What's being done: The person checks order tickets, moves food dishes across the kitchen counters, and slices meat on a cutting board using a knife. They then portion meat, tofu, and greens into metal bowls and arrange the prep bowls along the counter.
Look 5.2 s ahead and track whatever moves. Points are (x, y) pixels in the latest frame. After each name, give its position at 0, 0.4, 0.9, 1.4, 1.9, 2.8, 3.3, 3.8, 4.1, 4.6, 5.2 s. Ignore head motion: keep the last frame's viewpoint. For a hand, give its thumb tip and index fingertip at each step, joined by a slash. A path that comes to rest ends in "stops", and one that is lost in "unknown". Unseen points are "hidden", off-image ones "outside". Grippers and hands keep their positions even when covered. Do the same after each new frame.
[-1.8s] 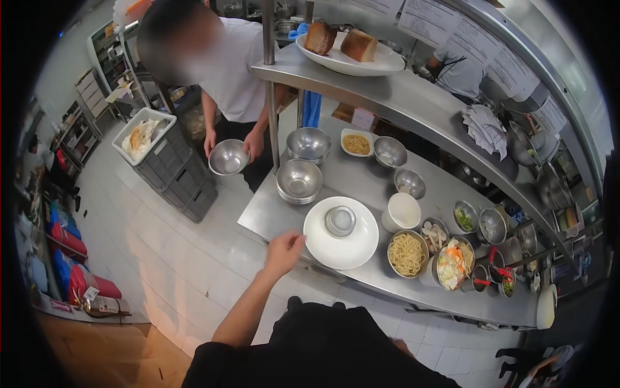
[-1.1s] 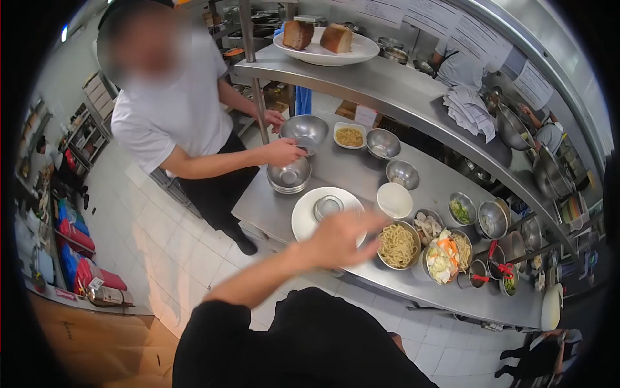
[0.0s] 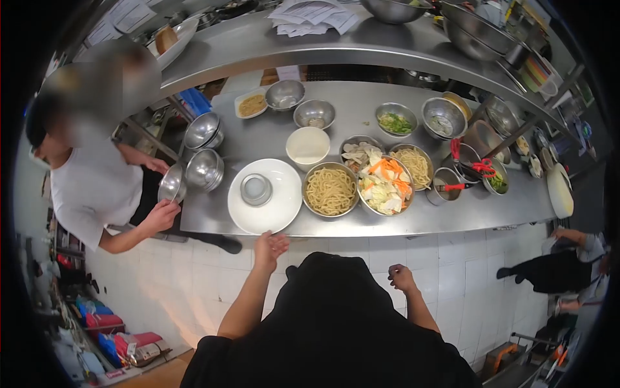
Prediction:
white plate with small metal cup: (264, 197) (264, 197) (268, 197) (260, 225) (452, 220) (520, 205) (521, 184) stops
small steel bowl: hidden hidden hidden (202, 170) (202, 170) (202, 170) (202, 170) (202, 171) (201, 176) (191, 163) (469, 227)
left hand: (269, 230)/(276, 231) (272, 244)/(275, 245) (251, 222)/(251, 218) (247, 257)/(243, 241) (349, 256)/(343, 257) (344, 290)/(337, 279) (328, 298)/(324, 293) (200, 186)/(192, 200) (195, 194)/(191, 191) (188, 179)/(186, 182) (474, 219)/(471, 220)
right hand: (392, 268)/(389, 269) (383, 234)/(383, 231) (367, 246)/(366, 240) (288, 243)/(290, 239) (481, 257)/(477, 237) (526, 221)/(523, 220) (487, 248)/(484, 244) (478, 229)/(483, 221) (475, 238)/(479, 229) (502, 175)/(502, 170) (522, 157)/(521, 156)

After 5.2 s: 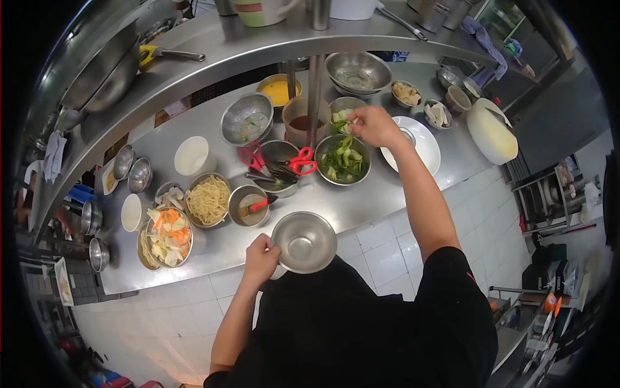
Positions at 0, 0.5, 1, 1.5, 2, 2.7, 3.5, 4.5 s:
small steel bowl: (303, 242) (310, 220) (316, 214) (316, 212) (311, 217) (307, 222) (138, 336) (71, 270)
piece of leafy greens: (340, 120) (338, 160) (344, 126) (312, 220) (307, 232) (297, 240) (121, 365) (68, 284)
piece of leafy greens: hidden hidden hidden hidden (348, 167) (348, 142) (115, 358) (67, 281)
left hand: (275, 245)/(269, 249) (292, 232)/(287, 235) (298, 224)/(292, 226) (297, 222)/(290, 221) (292, 230)/(284, 230) (287, 233)/(281, 234) (143, 345)/(142, 346) (164, 370)/(168, 371)
right hand: (350, 126)/(352, 124) (346, 155)/(344, 152) (354, 129)/(355, 125) (347, 159)/(347, 156) (359, 160)/(357, 159) (350, 126)/(351, 123) (129, 325)/(125, 317) (75, 271)/(75, 274)

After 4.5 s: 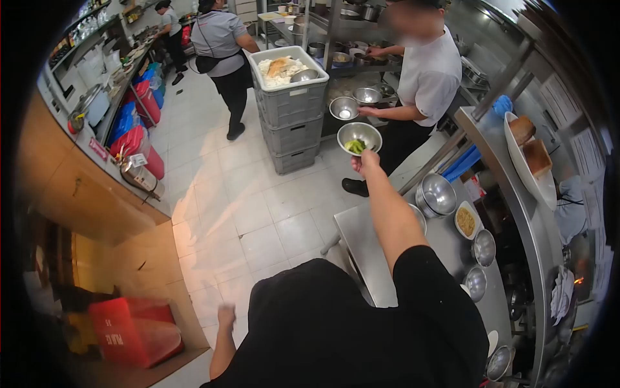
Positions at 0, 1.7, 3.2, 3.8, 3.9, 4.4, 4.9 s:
small steel bowl: (359, 140) (379, 97) (379, 97) hidden hidden hidden hidden
piece of leafy greens: (354, 146) hidden (395, 129) hidden hidden hidden hidden
piece of leafy greens: (358, 145) hidden (397, 131) hidden hidden hidden hidden
left hand: (235, 302)/(234, 306) (275, 225)/(272, 220) (391, 229)/(387, 226) (363, 367)/(368, 362) (356, 349)/(358, 342) outside/(365, 381) outside
right hand: (361, 150)/(354, 148) outside (312, 375)/(304, 375) outside outside outside outside

